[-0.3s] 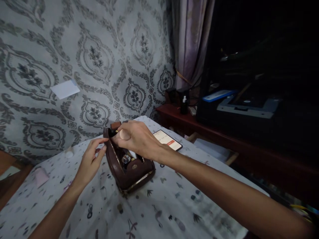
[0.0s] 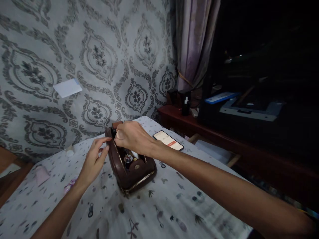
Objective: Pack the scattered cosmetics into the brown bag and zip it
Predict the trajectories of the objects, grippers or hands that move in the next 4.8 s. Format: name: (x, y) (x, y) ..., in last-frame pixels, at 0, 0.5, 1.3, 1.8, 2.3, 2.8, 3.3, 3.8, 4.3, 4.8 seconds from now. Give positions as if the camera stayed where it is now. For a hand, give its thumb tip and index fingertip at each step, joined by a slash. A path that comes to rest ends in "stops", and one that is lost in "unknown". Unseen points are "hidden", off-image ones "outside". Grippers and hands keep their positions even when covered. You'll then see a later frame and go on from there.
beige cosmetic tube: (119, 137) (118, 139) (117, 139) (120, 141) (123, 146) (124, 150) (125, 152) stops
left hand: (109, 145)/(112, 139) (108, 146)/(112, 139) (108, 146)/(112, 140) (108, 146)/(112, 140) (107, 147)/(112, 139) (107, 148)/(112, 139) (106, 156)/(107, 145) (106, 174)/(108, 164) (70, 186)/(73, 178) (68, 191)/(69, 184)
right hand: (117, 139)/(119, 139) (116, 140)/(116, 139) (117, 138)/(118, 140) (119, 143)/(117, 143) (124, 147)/(118, 143) (126, 151)/(123, 153) (126, 149)/(123, 153) (121, 140)/(116, 142) (83, 216)/(90, 223) (76, 202)/(75, 203)

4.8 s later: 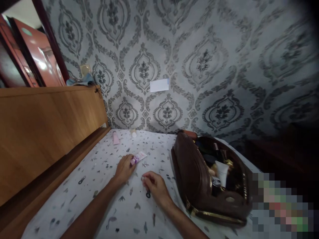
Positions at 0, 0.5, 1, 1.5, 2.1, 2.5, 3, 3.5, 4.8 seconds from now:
white and purple tube with pink cap: (139, 158) (137, 157) (142, 165) (143, 166) (142, 165) (142, 164) (141, 166) (144, 171) (176, 177)
left hand: (134, 163)/(135, 159) (134, 161)/(132, 157) (135, 162)/(136, 155) (135, 157)/(136, 156) (134, 158)/(135, 155) (134, 158)/(134, 156) (135, 159)/(135, 155) (141, 163)/(141, 158) (144, 171)/(146, 171)
right hand: (144, 178)/(142, 178) (147, 173)/(147, 172) (151, 169)/(149, 170) (148, 172)/(148, 171) (149, 171)/(148, 168) (154, 169)/(151, 169) (150, 172)/(150, 169) (145, 179)/(148, 168) (169, 170)/(172, 165)

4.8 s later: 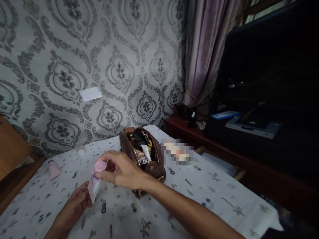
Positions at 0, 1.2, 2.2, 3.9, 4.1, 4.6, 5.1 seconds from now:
white and purple tube with pink cap: (96, 180) (134, 133) (133, 139) stops
right hand: (94, 176)/(98, 169) (135, 131)/(135, 130) (133, 138)/(131, 137) stops

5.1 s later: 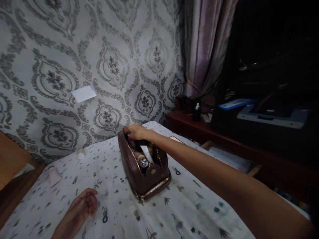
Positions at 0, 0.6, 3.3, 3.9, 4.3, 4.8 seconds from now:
pale yellow tube with white cap: (81, 154) (81, 154) (81, 154) (79, 161) (88, 175) (97, 191)
left hand: (85, 196)/(94, 193) (86, 197)/(95, 194) (85, 154)/(83, 151) (77, 165)/(77, 160) (73, 186)/(80, 187) (74, 208)/(85, 196)
right hand: (129, 137)/(128, 135) (131, 122)/(127, 121) unknown

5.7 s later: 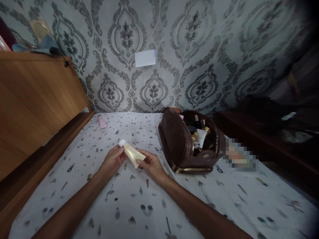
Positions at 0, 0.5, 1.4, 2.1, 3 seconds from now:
pale yellow tube with white cap: (132, 153) (128, 162) (140, 157) (136, 158) (237, 121)
left hand: (124, 146)/(125, 146) (129, 148)/(130, 153) (136, 160)/(136, 155) (131, 151)/(132, 151) (128, 150)/(129, 154)
right hand: (136, 161)/(135, 149) (134, 162)/(134, 155) (146, 152)/(147, 153) (143, 164)/(139, 148) (250, 116)/(241, 106)

